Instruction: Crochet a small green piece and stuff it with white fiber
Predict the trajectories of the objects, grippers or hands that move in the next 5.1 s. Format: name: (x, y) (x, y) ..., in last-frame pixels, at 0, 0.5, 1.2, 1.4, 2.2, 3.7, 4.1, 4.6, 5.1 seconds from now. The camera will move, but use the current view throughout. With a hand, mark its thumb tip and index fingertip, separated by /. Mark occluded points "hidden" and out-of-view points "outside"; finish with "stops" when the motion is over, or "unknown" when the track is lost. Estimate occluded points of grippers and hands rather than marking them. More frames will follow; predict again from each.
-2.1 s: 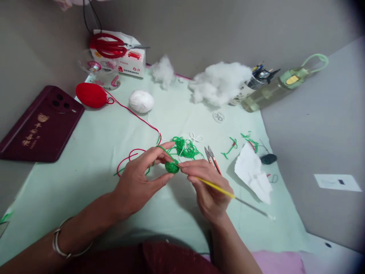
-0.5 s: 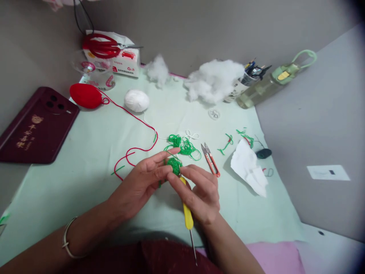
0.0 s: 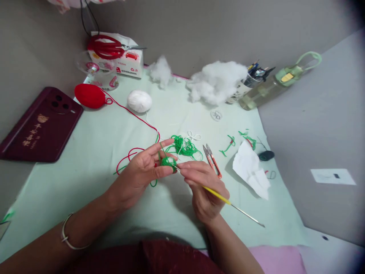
yellow-handled crochet hook: (217, 196) (217, 167) (214, 165) (213, 165) (212, 177) (211, 160) (207, 182) (195, 217) (218, 176)
small green crochet piece: (169, 164) (166, 169) (167, 178) (168, 177) (179, 172) (172, 174) (166, 171) (173, 170) (167, 169)
left hand: (177, 165)/(175, 140) (171, 161)/(177, 149) (174, 162)/(188, 163) (174, 162)/(188, 160) (178, 167)/(180, 149) (172, 177)/(182, 148) (169, 173)/(180, 151) (177, 168)/(181, 150) (172, 170)/(178, 147)
right hand: (188, 176)/(179, 172) (194, 168)/(190, 166) (195, 169)/(188, 169) (193, 168)/(187, 168) (186, 167)/(180, 166) (195, 164)/(189, 168) (181, 176)/(171, 177) (179, 182)/(170, 176) (195, 169)/(188, 169)

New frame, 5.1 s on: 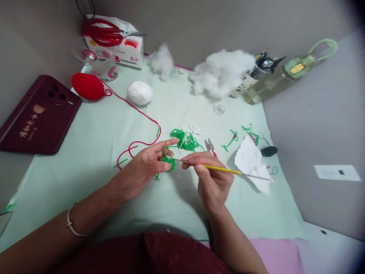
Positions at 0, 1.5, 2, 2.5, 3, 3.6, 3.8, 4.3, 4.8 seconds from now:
yellow-handled crochet hook: (222, 170) (225, 155) (221, 158) (216, 162) (208, 159) (211, 162) (208, 184) (194, 210) (224, 176)
small green crochet piece: (168, 163) (173, 162) (173, 164) (177, 167) (174, 169) (170, 170) (169, 167) (174, 162) (170, 164)
left hand: (174, 164)/(180, 140) (175, 159)/(178, 155) (176, 160)/(177, 156) (181, 173)/(183, 143) (183, 176)/(181, 149) (179, 175)/(180, 149) (181, 169)/(175, 146) (177, 160)/(175, 141) (180, 166)/(180, 143)
right hand: (197, 163)/(190, 162) (205, 153)/(199, 152) (200, 156)/(194, 156) (193, 163)/(188, 161) (188, 160)/(183, 159) (188, 165)/(180, 168) (181, 173)/(172, 170) (182, 177)/(170, 171) (195, 166)/(188, 164)

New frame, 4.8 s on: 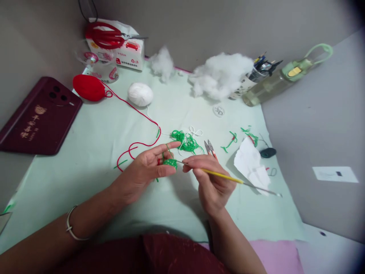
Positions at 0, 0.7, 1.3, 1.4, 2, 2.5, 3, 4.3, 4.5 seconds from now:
yellow-handled crochet hook: (224, 177) (217, 156) (206, 172) (206, 174) (210, 159) (212, 165) (212, 163) (192, 204) (212, 193)
left hand: (180, 167)/(180, 144) (175, 159)/(186, 150) (182, 175)/(177, 136) (183, 177)/(178, 138) (180, 177)/(180, 145) (177, 176)/(179, 148) (178, 174)/(180, 147) (176, 158)/(179, 143) (179, 163)/(186, 148)
right hand: (194, 166)/(188, 165) (202, 158)/(197, 159) (180, 170)/(177, 162) (180, 170)/(174, 166) (190, 163)/(183, 162) (186, 167)/(179, 170) (188, 165)/(180, 168) (181, 172)/(174, 164) (186, 170)/(180, 163)

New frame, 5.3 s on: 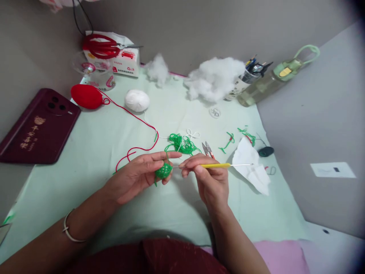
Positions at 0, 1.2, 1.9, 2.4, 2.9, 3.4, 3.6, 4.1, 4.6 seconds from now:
yellow-handled crochet hook: (215, 166) (206, 174) (208, 163) (213, 160) (212, 168) (209, 168) (208, 161) (211, 161) (212, 169)
small green crochet piece: (164, 171) (171, 173) (167, 173) (173, 172) (175, 180) (171, 173) (170, 174) (170, 174) (167, 172)
left hand: (166, 161)/(181, 155) (178, 182)/(179, 150) (180, 178)/(179, 156) (171, 174)/(181, 152) (179, 185)/(186, 158) (177, 179)/(179, 153) (176, 179)/(177, 153) (176, 181)/(178, 156) (174, 178)/(177, 156)
right hand: (195, 167)/(189, 166) (180, 169)/(175, 167) (188, 167)/(180, 169) (197, 161)/(190, 165) (189, 165)/(181, 166) (186, 168)/(179, 166) (189, 165)/(184, 165) (193, 167)/(186, 170) (189, 171)/(179, 176)

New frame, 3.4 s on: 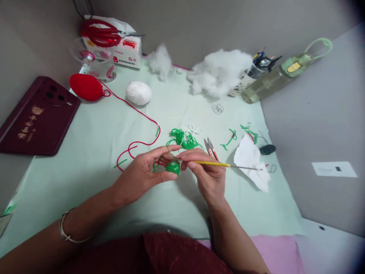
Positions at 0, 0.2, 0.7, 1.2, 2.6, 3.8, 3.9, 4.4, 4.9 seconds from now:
yellow-handled crochet hook: (213, 164) (212, 157) (215, 156) (216, 164) (210, 180) (216, 153) (216, 153) (216, 152) (217, 157)
left hand: (179, 174)/(181, 148) (178, 173)/(180, 148) (178, 176)/(180, 151) (176, 172)/(179, 151) (180, 171)/(178, 148) (177, 169)/(177, 144) stops
right hand: (189, 162)/(182, 161) (192, 160)/(187, 160) (197, 162)/(189, 165) (192, 166)/(182, 171) (186, 167)/(176, 168) (199, 156)/(191, 158) (198, 158)/(190, 159) (199, 157)/(192, 160) (195, 162)/(187, 165)

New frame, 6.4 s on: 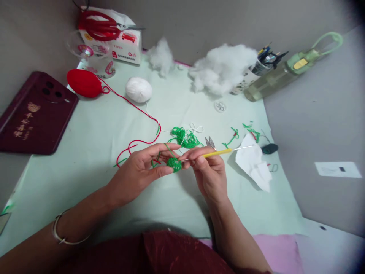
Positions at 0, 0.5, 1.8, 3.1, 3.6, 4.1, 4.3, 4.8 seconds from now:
yellow-handled crochet hook: (216, 153) (209, 150) (202, 216) (226, 184) (220, 164) (214, 159) (240, 151) (227, 159)
small green crochet piece: (174, 164) (175, 162) (174, 163) (174, 165) (172, 164) (170, 163) (164, 163) (174, 160)
left hand: (179, 167)/(181, 147) (180, 165)/(178, 147) (173, 162)/(179, 145) (180, 170)/(179, 138) (181, 169)/(174, 136) (178, 166)/(170, 141) (174, 165)/(169, 142) (176, 165)/(175, 153)
right hand: (196, 156)/(191, 159) (198, 150)/(191, 154) (181, 176)/(173, 173) (193, 170)/(188, 166) (197, 162)/(192, 160) (197, 156)/(190, 155) (224, 145)/(217, 145) (204, 156)/(198, 154)

